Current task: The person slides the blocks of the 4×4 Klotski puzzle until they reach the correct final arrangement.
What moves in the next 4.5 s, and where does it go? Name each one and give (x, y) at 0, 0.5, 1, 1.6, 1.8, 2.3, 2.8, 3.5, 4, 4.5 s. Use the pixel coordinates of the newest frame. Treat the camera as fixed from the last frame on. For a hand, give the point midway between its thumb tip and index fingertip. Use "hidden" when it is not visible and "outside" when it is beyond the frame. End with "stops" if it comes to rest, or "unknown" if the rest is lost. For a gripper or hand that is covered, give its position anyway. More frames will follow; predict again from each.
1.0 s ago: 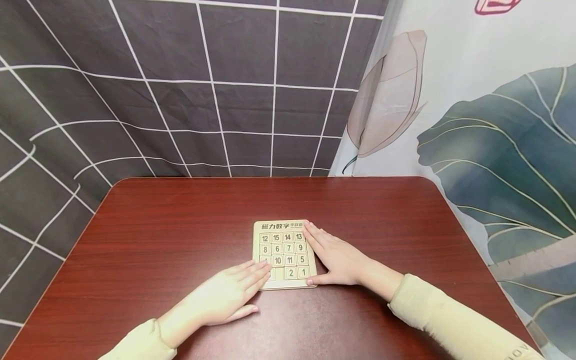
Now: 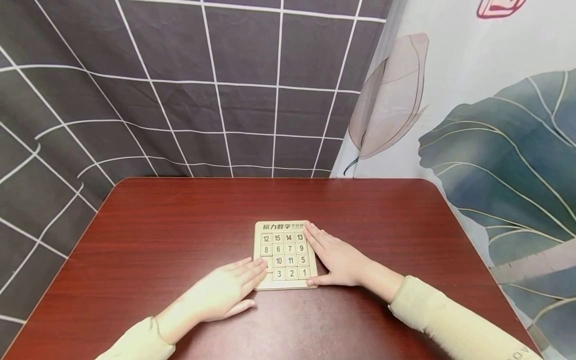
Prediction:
number 4 tile: (266, 262) (267, 270) stops
left hand: (265, 288) (266, 285) (266, 270) (267, 275) (269, 263) (266, 260) (270, 259) (265, 253) (278, 251) (284, 252)

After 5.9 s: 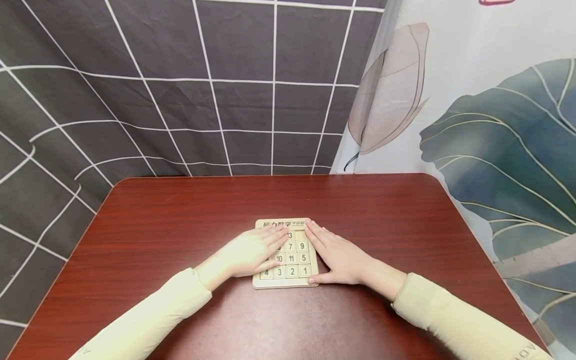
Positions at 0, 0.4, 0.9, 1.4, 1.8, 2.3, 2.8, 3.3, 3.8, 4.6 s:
number 5 tile: (304, 258) (304, 258) (304, 258) (304, 258) (303, 256) (302, 246) stops
number 1 tile: (305, 271) (305, 271) (305, 271) (305, 271) (305, 271) (305, 271) (305, 269) (303, 261) stops
left hand: (288, 251) (296, 259) (300, 255) (300, 258) (300, 272) (299, 261) (300, 281) (299, 278) (296, 279) (298, 289)

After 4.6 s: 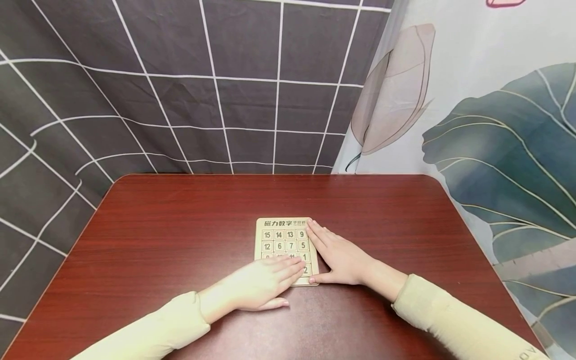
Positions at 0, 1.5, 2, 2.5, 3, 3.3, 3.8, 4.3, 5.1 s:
number 4 tile: hidden hidden (267, 272) (268, 271) (280, 271) stops
number 8 tile: (267, 257) (267, 257) (267, 257) (267, 257) (267, 257) (267, 259) (267, 271) stops
number 12 tile: (267, 246) (267, 246) (267, 246) (267, 246) (267, 246) (267, 246) (267, 246) (267, 248) (267, 259)
left hand: (299, 288) (281, 290) (258, 292) (263, 292) (272, 289) (265, 281) (265, 290) (264, 269) (264, 270)

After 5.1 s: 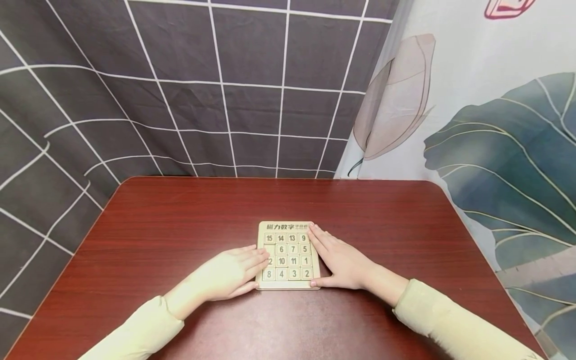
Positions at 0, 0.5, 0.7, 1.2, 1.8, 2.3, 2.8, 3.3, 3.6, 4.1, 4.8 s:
number 15 tile: (270, 238) (269, 238) (269, 240) (269, 249) stops
number 13 tile: (292, 238) (292, 238) (292, 238) (292, 238) (292, 238) (292, 238) (292, 238) (281, 238) hidden hidden hidden
left hand: (266, 272) (269, 252) (268, 254) (269, 264) (282, 252) (271, 252) (292, 250) (280, 251) (287, 252) (299, 253) (299, 260)

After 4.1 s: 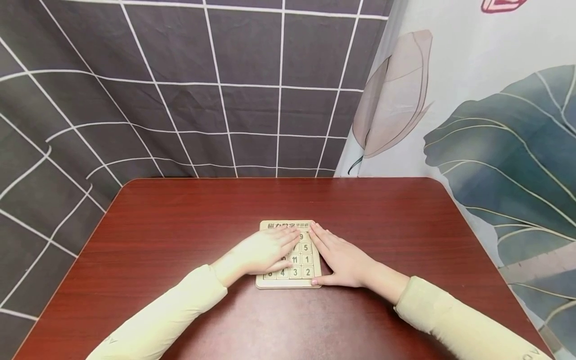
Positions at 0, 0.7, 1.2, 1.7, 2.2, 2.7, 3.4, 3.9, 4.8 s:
number 3 tile: (295, 272) (295, 272) (295, 272) (295, 272) (295, 272) (295, 272) (295, 272) (295, 272) (307, 272)
number 5 tile: (306, 248) (305, 248) (305, 241) stops
number 2 tile: (308, 272) (308, 272) (308, 272) (308, 272) (308, 272) (308, 272) (307, 262) stops
left hand: (299, 252) (300, 259) (305, 257) (303, 256) (304, 270) (304, 268) (304, 282) (296, 284) (300, 292)

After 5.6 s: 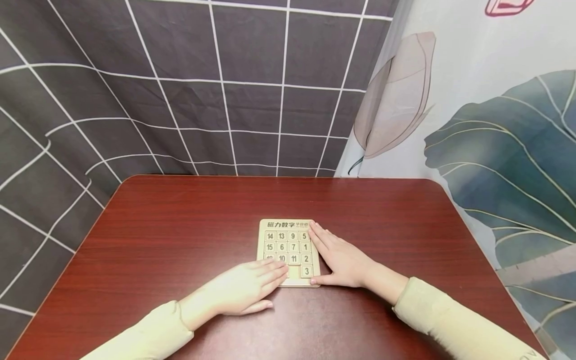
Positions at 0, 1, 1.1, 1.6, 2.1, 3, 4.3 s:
number 4 tile: (282, 270) (294, 271) stops
number 8 tile: hidden (269, 271) (269, 270) (281, 271) stops
number 12 tile: (270, 258) (270, 258) (270, 258) (270, 258) (269, 260) (269, 271) (269, 271)
left hand: (285, 292) (266, 292) (266, 291) (277, 290) (265, 277) (266, 290) (269, 270)

